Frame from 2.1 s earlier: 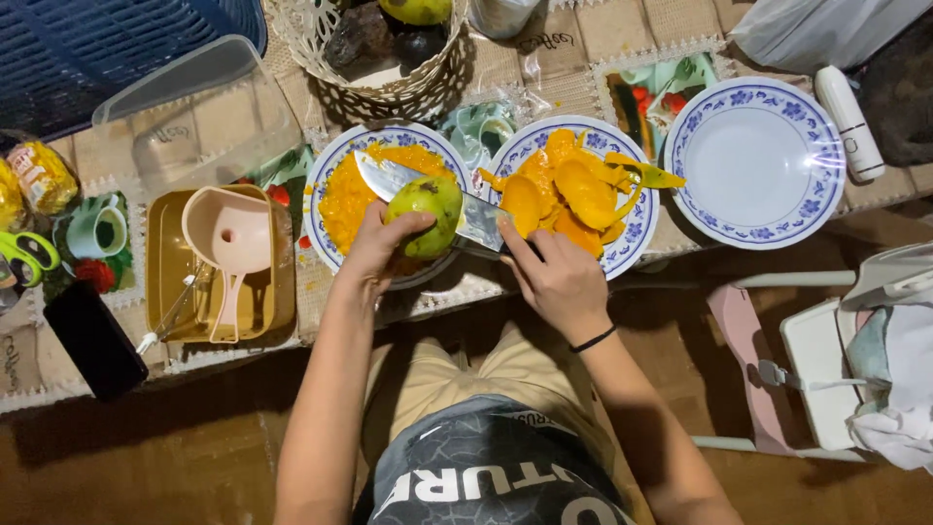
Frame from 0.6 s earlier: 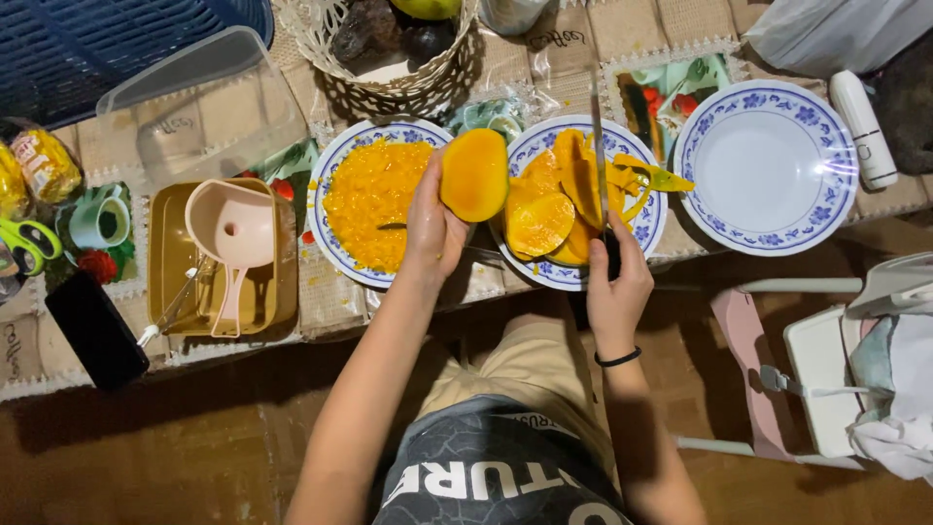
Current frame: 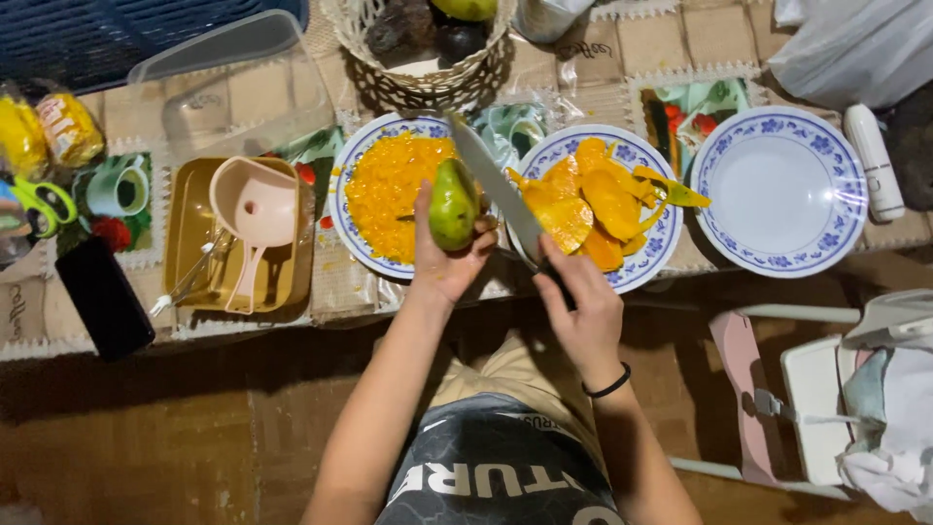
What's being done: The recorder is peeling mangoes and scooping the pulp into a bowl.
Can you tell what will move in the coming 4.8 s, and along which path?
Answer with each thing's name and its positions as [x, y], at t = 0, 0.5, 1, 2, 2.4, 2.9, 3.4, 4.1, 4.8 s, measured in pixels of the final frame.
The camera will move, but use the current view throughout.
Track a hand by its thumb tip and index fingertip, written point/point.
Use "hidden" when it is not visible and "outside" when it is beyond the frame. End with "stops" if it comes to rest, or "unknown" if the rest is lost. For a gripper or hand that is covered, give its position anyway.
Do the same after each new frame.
black-handled kitchen knife: [513, 209] [494, 229] [481, 293] [416, 282] [375, 275] [375, 263] [380, 251] [382, 254] [396, 241]
green mango with black spots: [453, 204] [417, 205] [399, 216] [402, 207] [390, 207] [372, 202] [392, 206] [377, 222] [382, 222]
left hand: [421, 182]/[467, 180] [380, 189]/[422, 165] [369, 190]/[422, 172] [369, 188]/[410, 167] [358, 188]/[398, 165] [335, 189]/[373, 167] [345, 196]/[381, 178] [345, 195]/[391, 174] [323, 197]/[385, 177]
right hand: [541, 275]/[548, 239] [535, 294]/[537, 260] [537, 333]/[526, 292] [476, 315]/[464, 275] [440, 308]/[427, 265] [436, 300]/[426, 258] [442, 291]/[434, 248] [434, 290]/[426, 244] [449, 277]/[443, 235]

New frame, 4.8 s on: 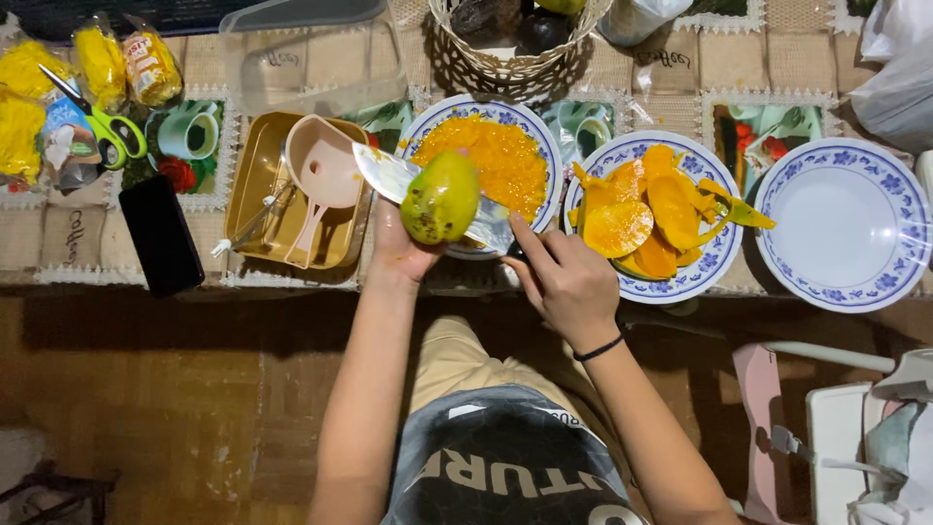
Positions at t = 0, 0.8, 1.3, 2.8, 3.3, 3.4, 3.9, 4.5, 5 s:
black-handled kitchen knife: [464, 216] [472, 182] [500, 185] [514, 170] [580, 176] [597, 187] [711, 197] [720, 187] [721, 199]
green mango with black spots: [440, 198] [471, 185] [472, 184] [485, 176] [532, 184] [536, 185] [623, 187] [646, 192] [638, 184]
left hand: [389, 163]/[451, 154] [433, 158]/[470, 154] [433, 163]/[470, 155] [476, 175]/[463, 153] [526, 178]/[516, 158] [527, 176]/[520, 152] [636, 177]/[622, 159] [651, 224]/[641, 170] [645, 202]/[630, 154]
right hand: [508, 260]/[514, 216] [517, 232]/[523, 186] [530, 230]/[536, 195] [540, 227]/[553, 183] [585, 235]/[608, 193] [609, 244]/[636, 204] [694, 248]/[722, 227] [687, 246]/[712, 226] [672, 252]/[691, 229]

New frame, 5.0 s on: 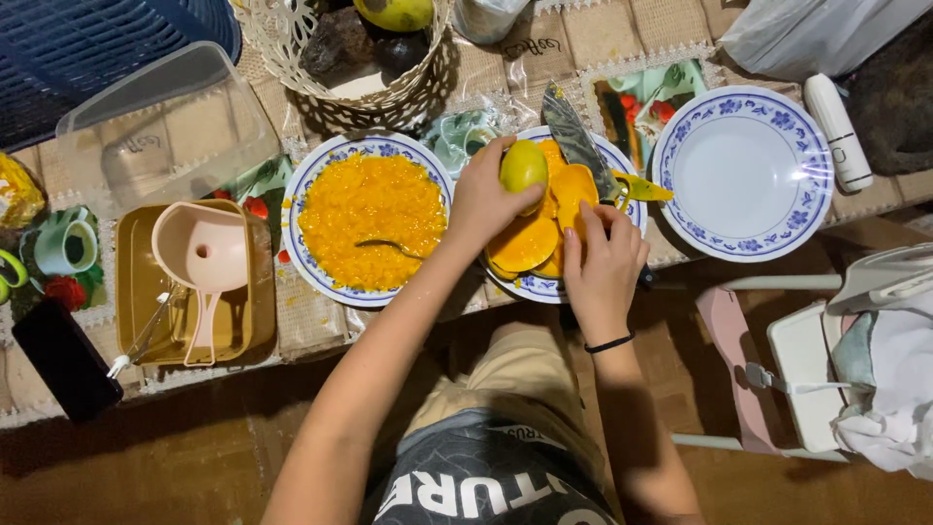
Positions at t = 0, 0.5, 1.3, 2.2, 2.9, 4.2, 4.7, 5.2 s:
green mango with black spots: [523, 171] [527, 176] [425, 220] [435, 185] [569, 189] stops
smooth oval mango cheek: [523, 244] [523, 244] [523, 244] [523, 244] [523, 244] [431, 237] [385, 273] [369, 280]
left hand: [536, 187]/[509, 140] [538, 203]/[517, 139] [364, 215]/[442, 165] [393, 185]/[437, 136] [496, 176]/[488, 151] [454, 259]/[407, 202] [404, 298]/[353, 245] [390, 312]/[337, 253]
right hand: [571, 233]/[584, 205] [543, 233]/[555, 199] [533, 236]/[537, 206] [633, 242]/[646, 218] [648, 244]/[659, 219] [537, 246]/[538, 224] [435, 264]/[426, 255] [417, 273]/[407, 260]

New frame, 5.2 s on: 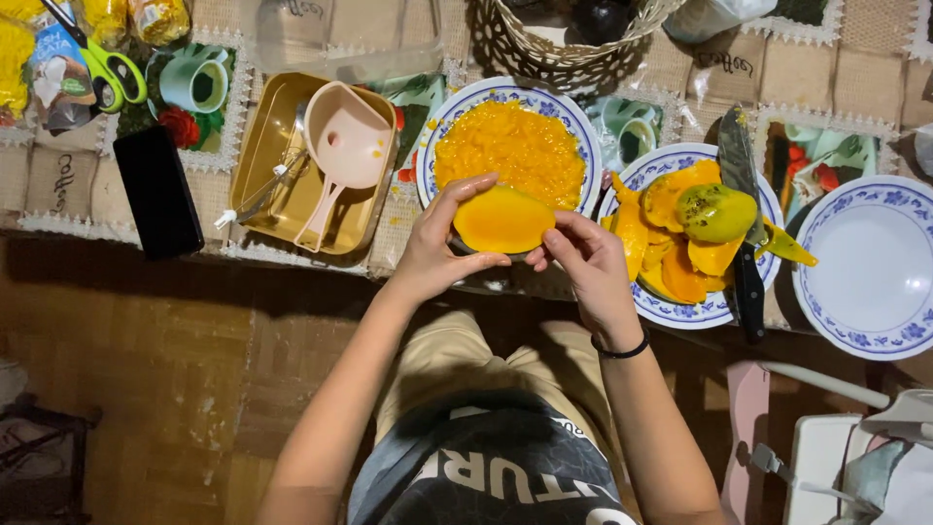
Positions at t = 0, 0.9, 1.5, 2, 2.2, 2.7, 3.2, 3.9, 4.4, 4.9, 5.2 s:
smooth oval mango cheek: [503, 222] [549, 214] [632, 236] [626, 239] [626, 239] [626, 239] [626, 239] [653, 246] [596, 252] [572, 266] [569, 268]
left hand: [508, 262]/[488, 184] [550, 250]/[540, 173] [619, 263]/[640, 191] [481, 212]/[478, 169] [439, 204]/[434, 166] [439, 206]/[437, 169] [518, 211]/[518, 175] [644, 277]/[661, 208] [594, 294]/[611, 201] [533, 247]/[557, 222] [528, 246]/[556, 227]
right hand: [548, 234]/[535, 217] [613, 225]/[602, 212] [705, 266]/[694, 251] [676, 259]/[669, 245] [666, 259]/[658, 244] [657, 254]/[652, 241] [722, 267]/[724, 253] [727, 282]/[728, 268] [640, 268]/[621, 255] [622, 283]/[615, 257] [621, 284]/[611, 259]

